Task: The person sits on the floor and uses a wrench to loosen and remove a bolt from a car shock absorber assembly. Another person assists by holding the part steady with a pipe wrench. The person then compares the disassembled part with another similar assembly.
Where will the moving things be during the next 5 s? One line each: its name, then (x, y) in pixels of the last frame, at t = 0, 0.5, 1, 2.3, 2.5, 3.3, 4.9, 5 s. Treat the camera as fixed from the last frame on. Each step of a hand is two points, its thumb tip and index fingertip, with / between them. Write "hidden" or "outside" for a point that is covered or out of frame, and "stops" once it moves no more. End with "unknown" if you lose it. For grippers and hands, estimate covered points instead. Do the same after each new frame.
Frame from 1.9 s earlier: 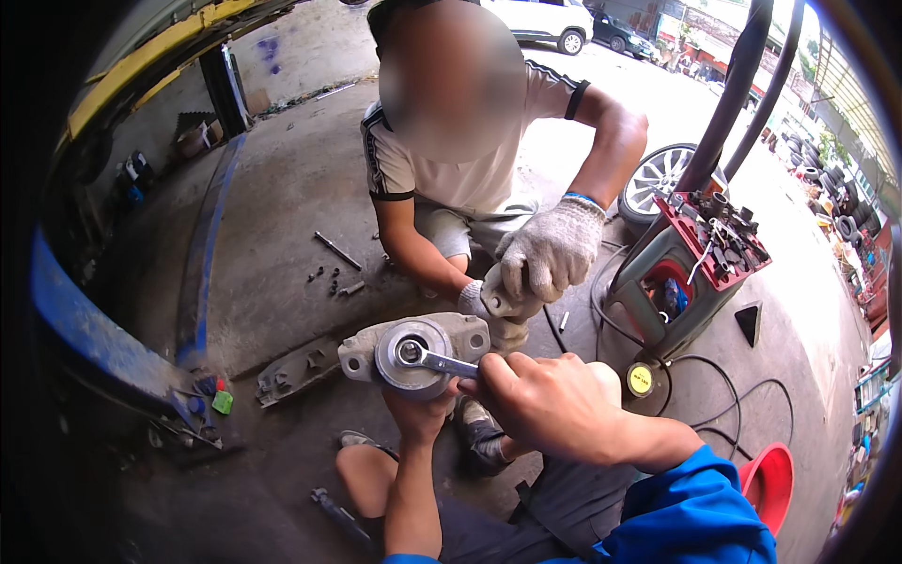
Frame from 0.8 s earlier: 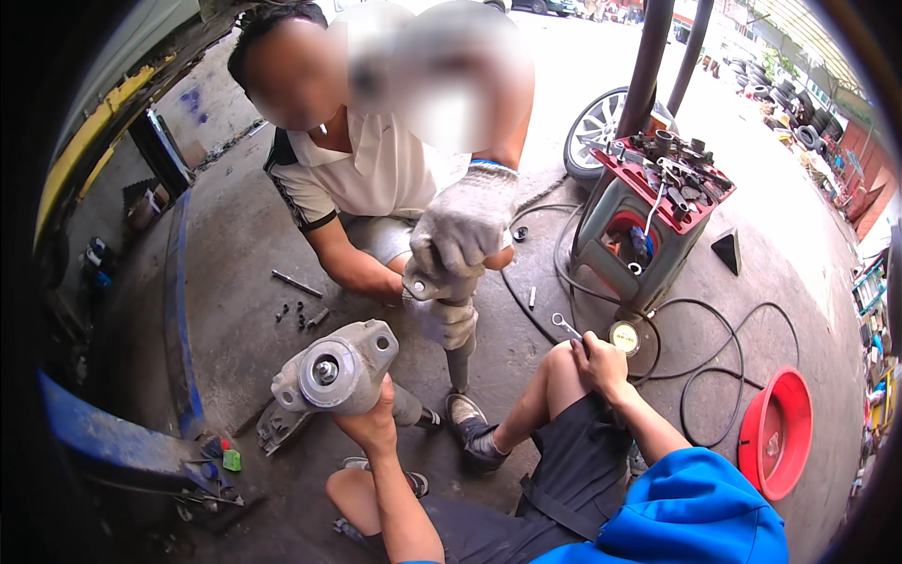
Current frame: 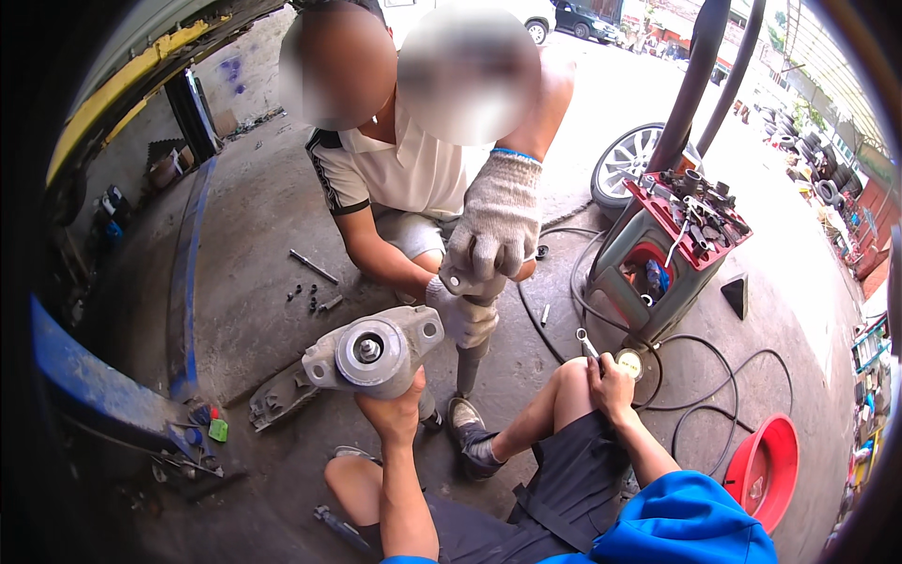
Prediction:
shock absorber with silver top mount and black lower tube: (376, 358) (376, 358) (378, 357) (370, 339) (370, 337) (380, 343) (368, 373) (365, 370)
silver ring wrench: (591, 350) (591, 349) (591, 348) (593, 349) (594, 349) (554, 351) (609, 370) (608, 368)
left hand: (423, 364)/(393, 345) (423, 364)/(393, 345) (425, 364)/(396, 346) (411, 341)/(385, 325) (412, 341)/(383, 323) (420, 351)/(400, 338) (393, 360)/(379, 355) (391, 358)/(374, 352)
right hand: (591, 359)/(602, 370) (592, 359)/(603, 370) (592, 359)/(603, 369) (593, 359)/(603, 368) (593, 359)/(603, 368) (554, 362)/(565, 365) (607, 378)/(610, 381) (608, 377)/(610, 380)

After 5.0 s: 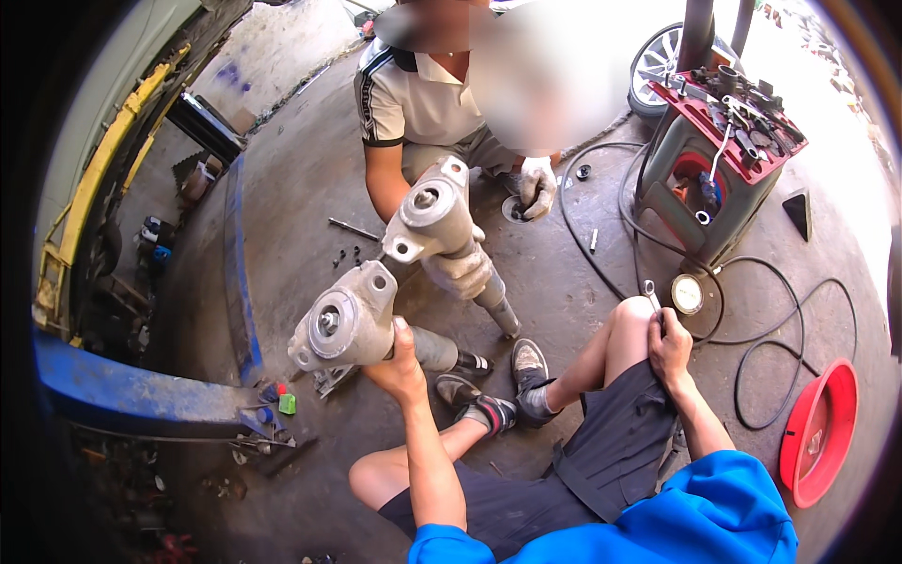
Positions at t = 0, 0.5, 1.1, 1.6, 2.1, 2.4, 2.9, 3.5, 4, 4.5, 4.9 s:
shock absorber with silver top mount and black lower tube: (375, 337) (368, 328) (376, 329) (386, 327) (378, 321) (380, 318) (385, 305) (373, 344) (375, 333) (378, 334) (394, 329)
silver ring wrench: (655, 305) (574, 285) (400, 284) (359, 299) (353, 296) (351, 296) (354, 280) (346, 283) (334, 275) (323, 268) (331, 264)
left hand: (398, 321)/(384, 316) (390, 317)/(376, 314) (410, 320)/(389, 313) (422, 326)/(399, 314) (414, 327)/(390, 307) (413, 318)/(388, 306) (416, 304)/(391, 294) (377, 325)/(301, 273) (370, 300)/(324, 262) (341, 277)/(318, 258) (341, 274)/(329, 250)
right hand: (655, 316)/(659, 319) (585, 304)/(587, 289) (418, 296)/(434, 290) (365, 286)/(402, 260) (363, 291)/(407, 258) (358, 287)/(406, 260) (357, 271)/(408, 251) (348, 282)/(394, 251) (337, 274)/(375, 243) (325, 271)/(362, 244) (349, 261)/(376, 240)

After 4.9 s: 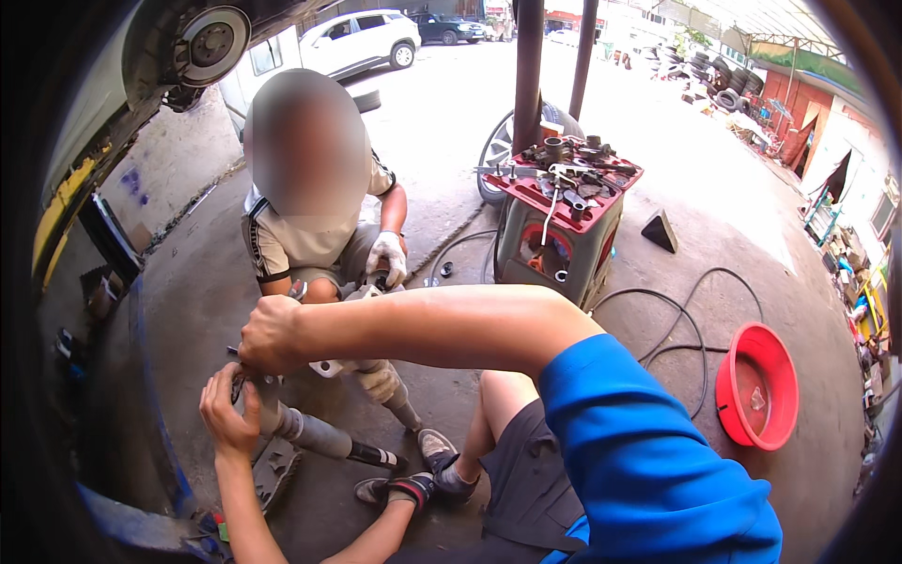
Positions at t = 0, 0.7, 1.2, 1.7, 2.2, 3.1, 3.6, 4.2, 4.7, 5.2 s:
shock absorber with silver top mount and black lower tube: (299, 427) (294, 417) (298, 422) (301, 416) (295, 411) (304, 420) (286, 445) (285, 424) (271, 410) (279, 396)
silver ring wrench: (240, 378) (243, 353) (240, 353) (248, 342) (250, 337) (259, 339) (264, 385) (358, 436) (404, 478) (410, 462)
left hand: (249, 384)/(237, 367) (242, 361)/(233, 348) (240, 360)/(232, 348) (243, 349)/(238, 343) (247, 342)/(243, 341) (249, 340)/(242, 346) (280, 422)/(230, 388) (268, 393)/(226, 382) (229, 365)/(195, 370) (236, 350)/(206, 346)
right hand: (253, 374)/(271, 355) (277, 380)/(275, 337) (277, 384)/(267, 329) (280, 374)/(273, 319) (283, 369)/(277, 315) (289, 370)/(276, 318) (294, 405)/(283, 357) (365, 440)/(390, 437) (409, 477)/(421, 480) (417, 463)/(430, 469)

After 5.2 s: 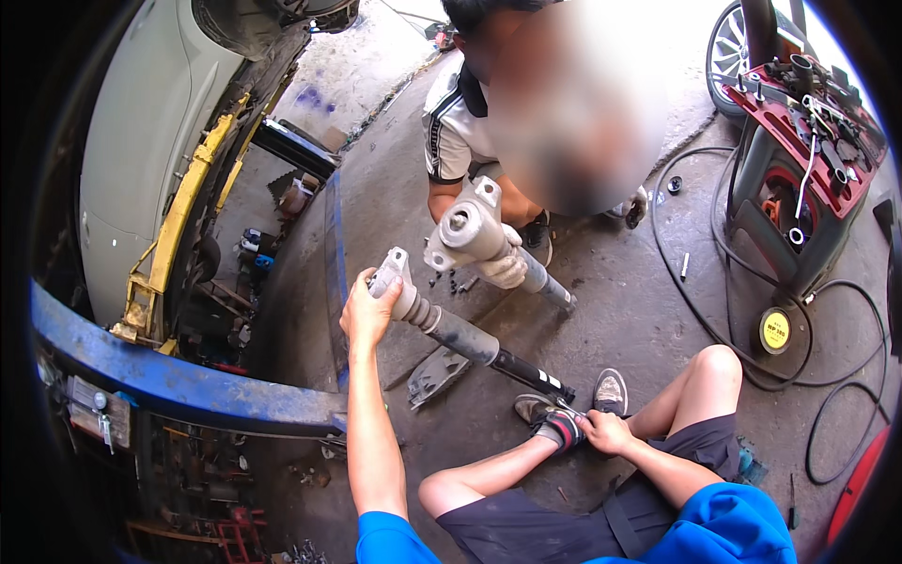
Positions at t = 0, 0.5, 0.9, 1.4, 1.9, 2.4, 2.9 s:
shock absorber with silver top mount and black lower tube: (448, 329) (455, 348) (455, 368) (447, 395) (442, 409) (447, 390) (442, 380)
silver ring wrench: (572, 412) (573, 411) (608, 380) (539, 351) (446, 363) (423, 330) (426, 320)
left hand: (401, 282)/(372, 272) (409, 308)/(374, 289) (414, 329)/(376, 304) (427, 376)/(380, 330) (437, 394)/(388, 345) (451, 368)/(408, 321) (443, 350)/(406, 309)
right hand: (577, 418)/(588, 424) (578, 417)/(589, 423) (607, 385)/(601, 406) (540, 371)/(538, 395) (462, 376)/(490, 376) (431, 337)/(466, 306) (440, 332)/(465, 297)

